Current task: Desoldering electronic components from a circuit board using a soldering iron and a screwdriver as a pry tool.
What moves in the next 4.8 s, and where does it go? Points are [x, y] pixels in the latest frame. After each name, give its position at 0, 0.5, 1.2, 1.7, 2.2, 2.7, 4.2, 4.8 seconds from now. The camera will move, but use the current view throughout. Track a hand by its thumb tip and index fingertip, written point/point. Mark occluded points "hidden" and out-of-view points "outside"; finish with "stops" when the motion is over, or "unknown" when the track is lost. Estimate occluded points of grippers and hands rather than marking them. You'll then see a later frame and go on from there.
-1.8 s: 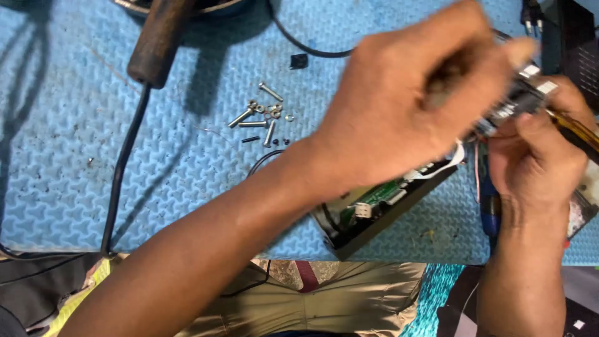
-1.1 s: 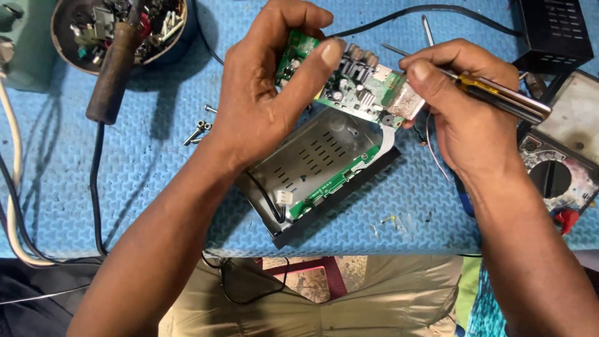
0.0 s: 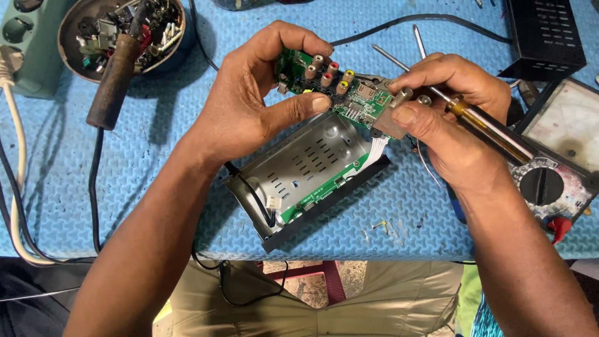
green circuit board with RCA jacks: [344, 93] [346, 93] [348, 92] [348, 90] [342, 93] [339, 95] [329, 91] [324, 91]
amber-handled screwdriver: [459, 108] [460, 109] [460, 107] [461, 106] [458, 103] [458, 103] [447, 115] [428, 132]
left hand: [330, 102]/[323, 55] [329, 101]/[326, 56] [329, 101]/[323, 50] [328, 100]/[326, 45] [324, 98]/[319, 41] [324, 97]/[318, 40] [324, 88]/[307, 51] [325, 90]/[304, 49]
right hand: [400, 109]/[402, 87] [402, 115]/[401, 89] [407, 108]/[403, 87] [412, 103]/[404, 85] [410, 94]/[403, 78] [412, 94]/[405, 79] [398, 91]/[395, 59] [376, 101]/[380, 105]

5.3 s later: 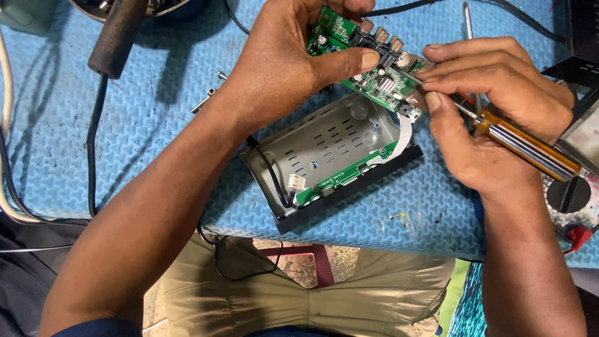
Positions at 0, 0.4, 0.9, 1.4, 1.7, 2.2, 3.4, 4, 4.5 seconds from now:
green circuit board with RCA jacks: [375, 62] [377, 64] [383, 62] [380, 63] [380, 66] [373, 56] [384, 49] [376, 45] [375, 43]
amber-handled screwdriver: [485, 122] [488, 121] [514, 112] [506, 90] [505, 91] [489, 67] [510, 55] [509, 49] [508, 45]
left hand: [377, 61]/[363, 9] [378, 63]/[366, 13] [375, 56]/[360, 8] [373, 56]/[360, 12] [372, 59]/[364, 9] [363, 37]/[356, 7] [361, 33]/outside outside outside
right hand: [429, 78]/[433, 94] [426, 82]/[432, 91] [476, 90]/[461, 56] [467, 50]/[456, 48] [459, 52]/[451, 50] [446, 32]/[432, 35] [449, 21]/[448, 20] stops

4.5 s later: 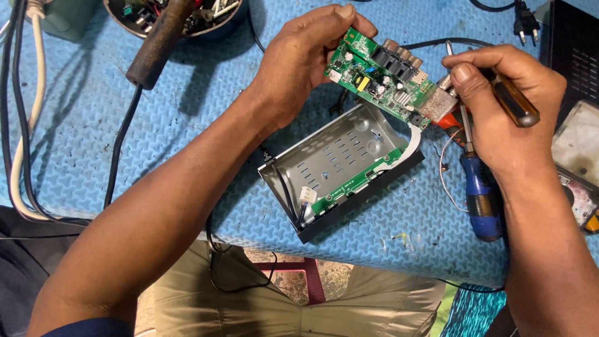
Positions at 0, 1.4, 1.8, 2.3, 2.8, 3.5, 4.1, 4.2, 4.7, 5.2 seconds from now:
amber-handled screwdriver: [505, 91] [510, 94] [510, 94] [509, 94] [510, 95] [518, 97] [524, 101] [525, 102] [523, 102] [520, 99]
left hand: [349, 13]/[371, 37] [359, 25]/[385, 36] [359, 22]/[386, 36] [356, 25]/[382, 39] [358, 27]/[380, 41] [359, 33]/[382, 42] [357, 33]/[376, 43] [357, 35]/[372, 47] [358, 34]/[374, 43] [358, 32]/[370, 49]
right hand: [457, 64]/[451, 62] [459, 64]/[453, 65] [460, 68]/[453, 65] [460, 66]/[453, 63] [461, 63]/[457, 61] [466, 65]/[472, 66] [473, 71]/[476, 69] [474, 73]/[478, 70] [473, 74]/[475, 70] [470, 69]/[474, 67]

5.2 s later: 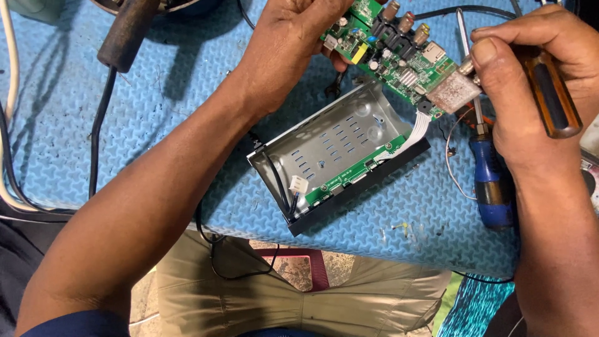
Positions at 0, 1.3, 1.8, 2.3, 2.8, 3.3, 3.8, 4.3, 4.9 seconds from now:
green circuit board with RCA jacks: [400, 56] [383, 54] [385, 54] [398, 47] [391, 46] [391, 47] [392, 50] [390, 52] [398, 61]
amber-handled screwdriver: [541, 73] [466, 84] [456, 81] [461, 84] [462, 82] [468, 79] [471, 78] [494, 70] [501, 76]
left hand: outside/[366, 18] outside/[350, 8] outside/[359, 18] [358, 2]/[367, 13] [349, 1]/[363, 12] outside/[353, 2] outside/[352, 3] outside/[358, 5] [357, 4]/[363, 17]
right hand: [484, 39]/[488, 37] [387, 129]/[420, 50] [390, 101]/[419, 50] [401, 101]/[437, 54] [390, 101]/[434, 51] [390, 88]/[431, 47] [398, 94]/[431, 46] [447, 40]/[452, 36] [439, 50]/[460, 46]

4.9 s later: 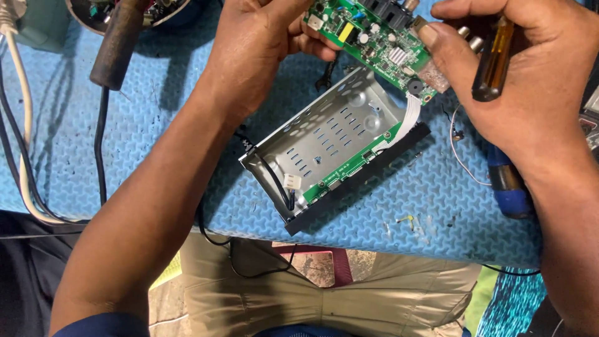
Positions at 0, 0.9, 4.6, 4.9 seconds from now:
green circuit board with RCA jacks: [378, 43] [380, 42] [380, 45] [365, 48]
amber-handled screwdriver: [498, 45] [495, 56] [474, 49] [441, 61]
left hand: outside/[333, 1] outside [328, 14]/outside [323, 8]/[315, 10]
right hand: [426, 24]/[447, 17] [424, 22]/[446, 20] [411, 37]/[425, 19] [377, 93]/[402, 22]

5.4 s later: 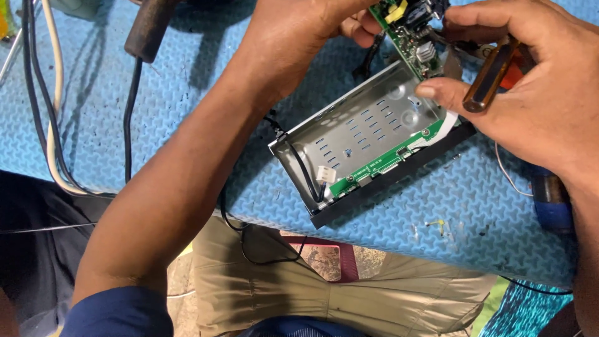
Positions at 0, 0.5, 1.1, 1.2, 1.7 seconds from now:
amber-handled screwdriver: [498, 64] [499, 62] [515, 60] stops
left hand: outside/[372, 6] [362, 6]/[369, 15] [359, 6]/[374, 8] [359, 6]/[374, 7] outside/[371, 5]
right hand: [423, 89]/[455, 13] [433, 75]/[457, 15] [453, 38]/[462, 30] [458, 35]/[461, 32] [467, 35]/[468, 21]

